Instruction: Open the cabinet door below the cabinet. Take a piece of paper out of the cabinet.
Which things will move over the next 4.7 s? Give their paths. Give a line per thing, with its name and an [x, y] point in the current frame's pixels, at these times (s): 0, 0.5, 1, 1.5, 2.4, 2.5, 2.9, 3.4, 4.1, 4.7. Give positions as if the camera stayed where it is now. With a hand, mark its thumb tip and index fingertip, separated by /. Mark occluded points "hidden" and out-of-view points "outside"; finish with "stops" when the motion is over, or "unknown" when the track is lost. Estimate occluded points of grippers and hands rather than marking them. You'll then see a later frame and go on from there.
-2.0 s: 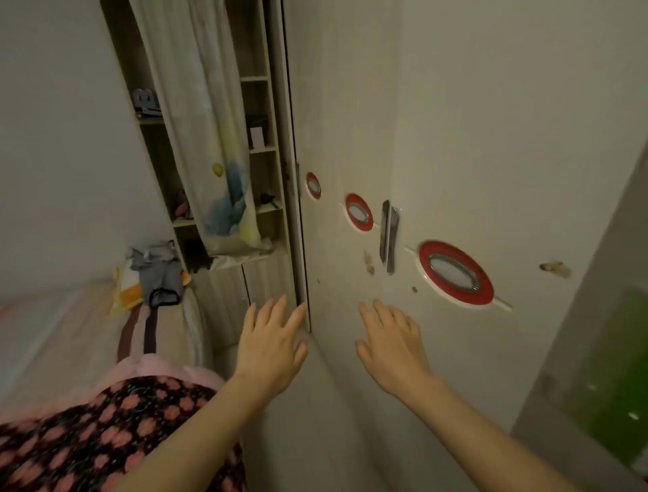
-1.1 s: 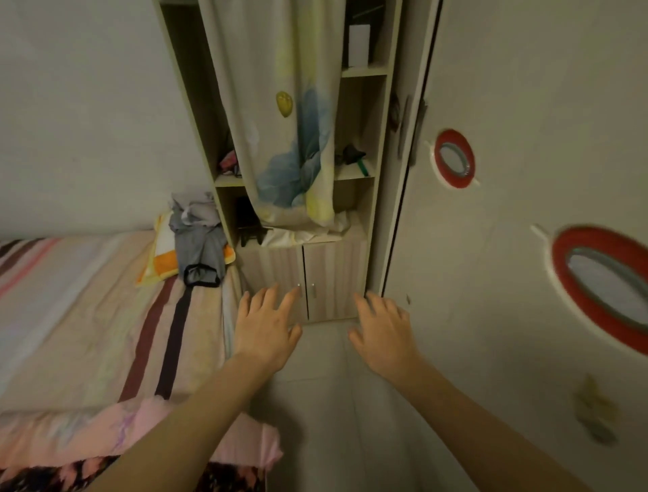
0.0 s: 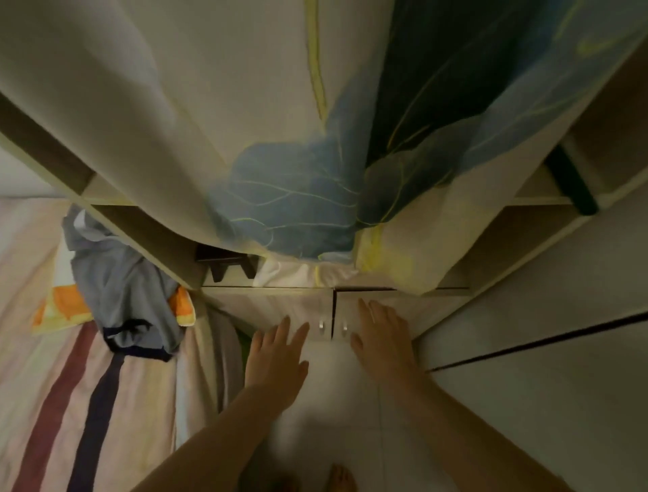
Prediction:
left-hinged light wood cabinet door: [278, 309] [267, 309] [262, 322] [250, 355] [245, 347] stops
right-hinged light wood cabinet door: [397, 309] [400, 315] [408, 342] [421, 362] [454, 362] stops
white printed paper: hidden hidden [369, 308] [369, 308] [369, 308] [369, 308] [369, 308] [362, 303] [354, 315] [359, 394]
left hand: [311, 352]/[308, 312] [321, 314]/[318, 279] [318, 339]/[315, 310] [262, 434]/[267, 412] [321, 389]/[324, 353] [329, 373]/[333, 339] [343, 331]/[342, 308] [339, 327]/[334, 314] [332, 337]/[322, 310] [327, 413]/[329, 372]
right hand: [351, 328]/[360, 295] [349, 336]/[351, 306] [359, 378]/[368, 364] [419, 444]/[416, 417] [413, 438]/[404, 384] [391, 394]/[390, 353] [390, 332]/[391, 312] [385, 331]/[385, 318] [379, 345]/[388, 318] [395, 441]/[401, 394]

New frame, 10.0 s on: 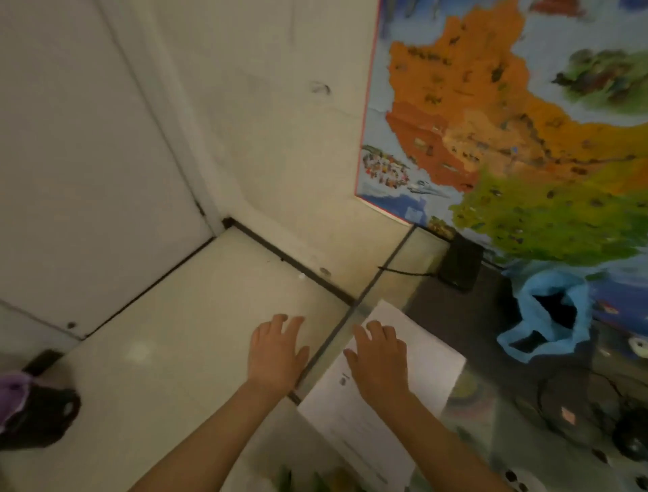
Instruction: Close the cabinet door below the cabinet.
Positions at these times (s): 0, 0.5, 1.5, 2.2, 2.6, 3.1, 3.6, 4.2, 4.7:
left hand: [308, 342]/[302, 314] outside unknown
right hand: [345, 355]/[354, 333] outside unknown

